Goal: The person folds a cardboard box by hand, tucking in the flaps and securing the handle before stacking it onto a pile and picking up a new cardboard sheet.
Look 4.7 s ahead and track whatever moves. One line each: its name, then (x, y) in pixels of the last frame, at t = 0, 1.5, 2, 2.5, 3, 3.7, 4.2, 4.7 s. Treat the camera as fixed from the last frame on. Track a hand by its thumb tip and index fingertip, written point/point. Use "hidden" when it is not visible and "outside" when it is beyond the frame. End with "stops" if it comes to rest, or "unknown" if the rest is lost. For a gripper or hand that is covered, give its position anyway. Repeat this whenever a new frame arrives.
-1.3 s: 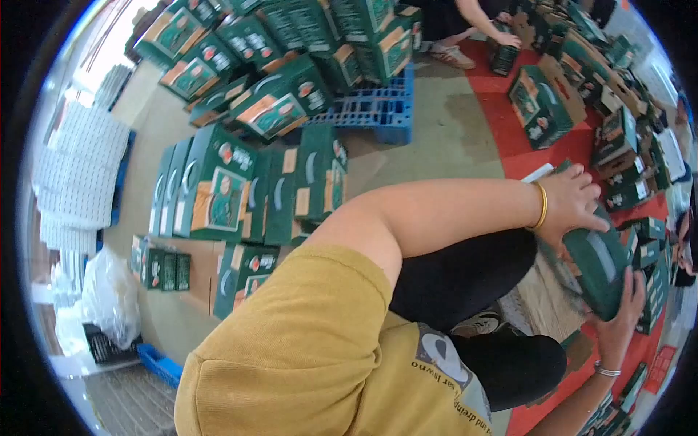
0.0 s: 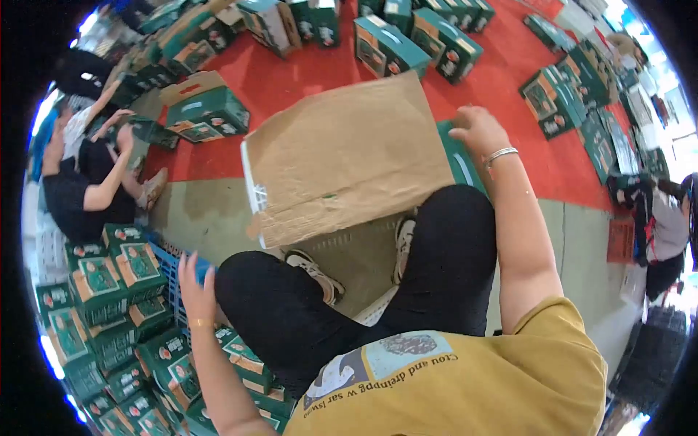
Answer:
green gift box with handle: (462, 158) (491, 170) (518, 164) (370, 192) (347, 187) (382, 183) (388, 187) (397, 185)
left hand: (208, 272)/(193, 256) (282, 175)/(268, 150) (391, 202)/(364, 154) (319, 257)/(281, 219) (287, 234)/(262, 214) (286, 205)/(288, 198) (304, 194)/(271, 176) (340, 196)/(326, 167)
right hand: (451, 133)/(460, 116) (517, 164)/(526, 167) (564, 118)/(576, 115) (403, 217)/(408, 211) (473, 138)/(436, 127) (494, 161)/(460, 151) (460, 157)/(471, 134) (455, 167)/(470, 150)

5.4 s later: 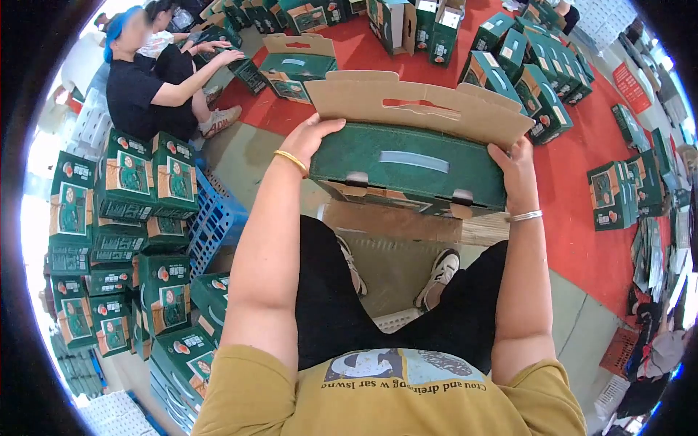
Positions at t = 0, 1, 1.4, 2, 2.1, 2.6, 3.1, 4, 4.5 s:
green gift box with handle: (412, 158) (426, 168) (428, 174) (427, 181) (436, 182) (429, 185) (425, 188) (426, 178) (424, 181)
left hand: (341, 118)/(340, 110) (359, 122)/(362, 110) (355, 143)/(364, 125) (334, 131)/(359, 101) (396, 187)/(422, 131) (394, 168)/(406, 128) (396, 167)/(405, 130) (452, 196)/(473, 160) (446, 229)/(480, 172)
right hand: (492, 147)/(500, 146) (500, 143)/(497, 136) (514, 162)/(509, 145) (528, 186)/(504, 161) (530, 186)/(505, 159) (497, 179)/(486, 141) (498, 187)/(491, 151) (492, 206)/(484, 173) (485, 233)/(481, 194)

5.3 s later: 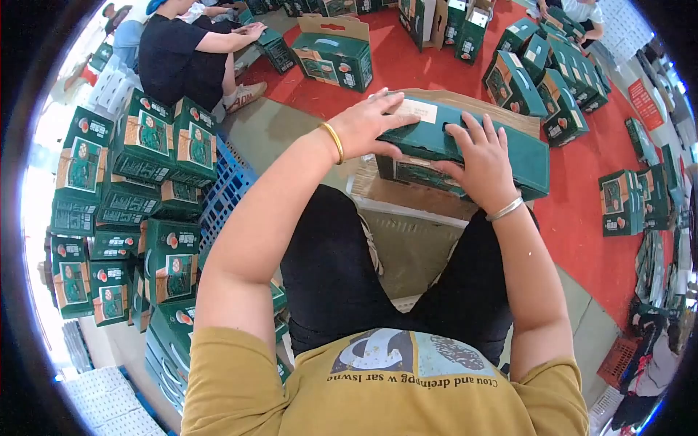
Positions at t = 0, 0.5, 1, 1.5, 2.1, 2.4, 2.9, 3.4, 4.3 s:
green gift box with handle: (453, 150) (453, 148) (456, 147) (461, 153) (466, 154) (467, 154) (467, 135) (464, 129) (457, 131)
left hand: (396, 154)/(417, 117) (402, 141)/(419, 114) (404, 141)/(400, 105) (437, 185)/(462, 138) (435, 178)/(463, 134) (477, 182)/(480, 132) (490, 147)/(511, 108) (485, 133)/(508, 99) (416, 80)/(422, 78)
right hand: (438, 163)/(451, 128) (441, 153)/(449, 119) (439, 158)/(440, 126) (535, 163)/(536, 153) (519, 234)/(521, 230) (516, 187)/(519, 178) (512, 143)/(521, 122) (514, 129)/(519, 115) (507, 118)/(512, 102)

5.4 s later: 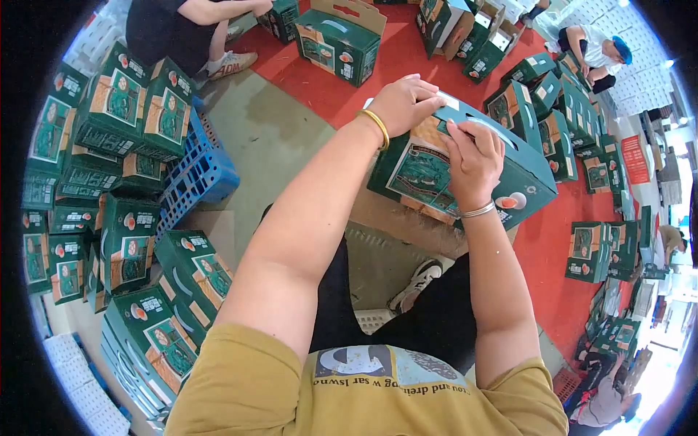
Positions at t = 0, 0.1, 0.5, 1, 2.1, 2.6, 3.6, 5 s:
green gift box with handle: (458, 163) (459, 165) (444, 183) (412, 193) (155, 309) stops
brown cardboard sheet on foam box: (409, 220) (409, 220) (409, 220) (409, 220) (409, 220) (430, 176) (341, 111) (344, 114)
left hand: (438, 103)/(444, 101) (438, 105)/(444, 102) (433, 180)/(438, 134) (376, 231)/(382, 166) (292, 200)/(280, 186) (337, 188)/(326, 176) (256, 154)/(250, 156) (247, 318)/(242, 317)
right hand: (444, 138)/(450, 128) (444, 138)/(451, 128) (438, 166)/(455, 119) (569, 181)/(586, 165) (514, 207)/(530, 195) (482, 226)/(485, 222) (413, 127)/(415, 121) (461, 240)/(455, 244)

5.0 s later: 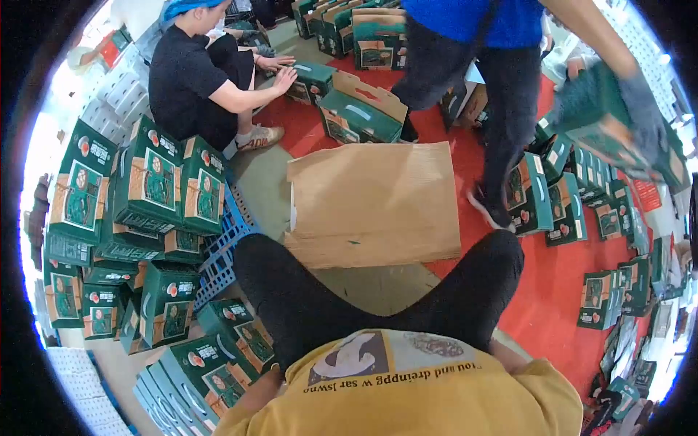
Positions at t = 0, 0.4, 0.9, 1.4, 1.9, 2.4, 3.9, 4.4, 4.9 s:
green gift box with handle: (362, 112) (362, 112) (362, 112) (362, 112) (362, 112) (362, 76) (388, 197) (390, 213) (401, 209)
white plastic crate: hidden (404, 320) (393, 328) (386, 317) stops
left hand: (288, 381)/(282, 379) (292, 368)/(287, 366) (293, 363)/(289, 364) (244, 306)/(238, 306) (367, 227)/(367, 190) (357, 234)/(363, 196) (328, 198)/(322, 183) (322, 210)/(334, 201) (355, 227)/(366, 192)
right hand: (477, 322)/(472, 324) (474, 342)/(470, 345) (479, 328)/(475, 332) (502, 303)/(498, 307) (408, 115)/(421, 102) (369, 39)/(371, 35) (445, 197)/(446, 184) (474, 239)/(464, 200) (455, 225)/(449, 190)

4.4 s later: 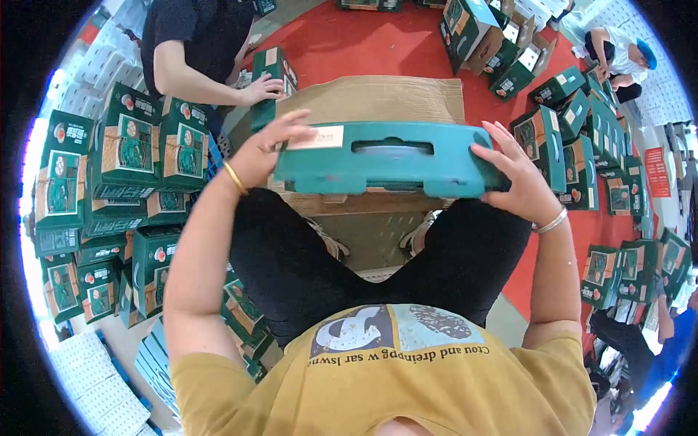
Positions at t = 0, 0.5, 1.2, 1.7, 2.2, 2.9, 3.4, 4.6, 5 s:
left hand: (298, 156)/(312, 144) (334, 176)/(349, 132) (405, 188)/(420, 140) (387, 217)/(404, 157) (306, 174)/(325, 130) (311, 191)/(326, 141) (332, 205)/(358, 156) (417, 172)/(442, 144) (416, 185)/(446, 161)
right hand: (484, 197)/(474, 147) (463, 177)/(456, 133) (452, 179)/(439, 146) (454, 196)/(444, 157) (357, 175)/(355, 139) (359, 190)/(341, 150) (462, 198)/(457, 152) (456, 179)/(450, 143) (457, 186)/(451, 151)

